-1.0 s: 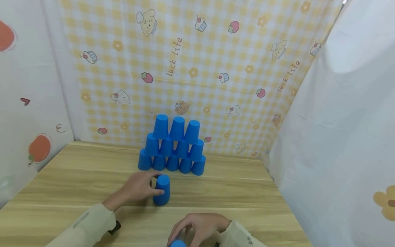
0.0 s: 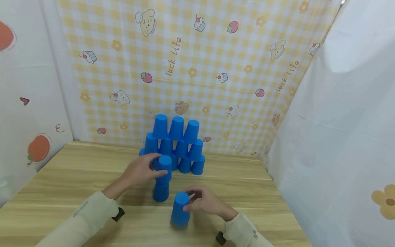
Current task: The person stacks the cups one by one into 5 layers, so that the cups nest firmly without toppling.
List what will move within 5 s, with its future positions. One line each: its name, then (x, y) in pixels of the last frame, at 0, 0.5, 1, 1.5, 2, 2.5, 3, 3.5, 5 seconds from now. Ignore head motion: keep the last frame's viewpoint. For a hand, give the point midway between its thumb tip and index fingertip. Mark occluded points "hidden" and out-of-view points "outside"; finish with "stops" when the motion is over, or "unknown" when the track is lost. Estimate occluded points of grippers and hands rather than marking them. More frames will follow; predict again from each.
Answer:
blue plastic cup: (164, 169) (162, 156) (168, 142) (171, 118) (170, 108) stops
blue plastic cup: (181, 209) (185, 189) (187, 178) (188, 167) (189, 147) (190, 116) (188, 110) stops
left hand: (162, 166) (160, 152) (165, 138) (168, 113) (166, 102) (167, 103) (165, 103) (163, 108) (151, 133)
right hand: (179, 201) (185, 182) (187, 171) (187, 159) (190, 138) (190, 107) (188, 100) (188, 102) (172, 150)

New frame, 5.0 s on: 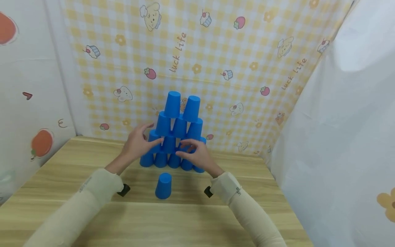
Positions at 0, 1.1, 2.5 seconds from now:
blue plastic cup: (164, 186) (165, 183) (186, 84)
left hand: (155, 131) (153, 140) (153, 143)
right hand: (175, 148) (165, 176) (187, 74)

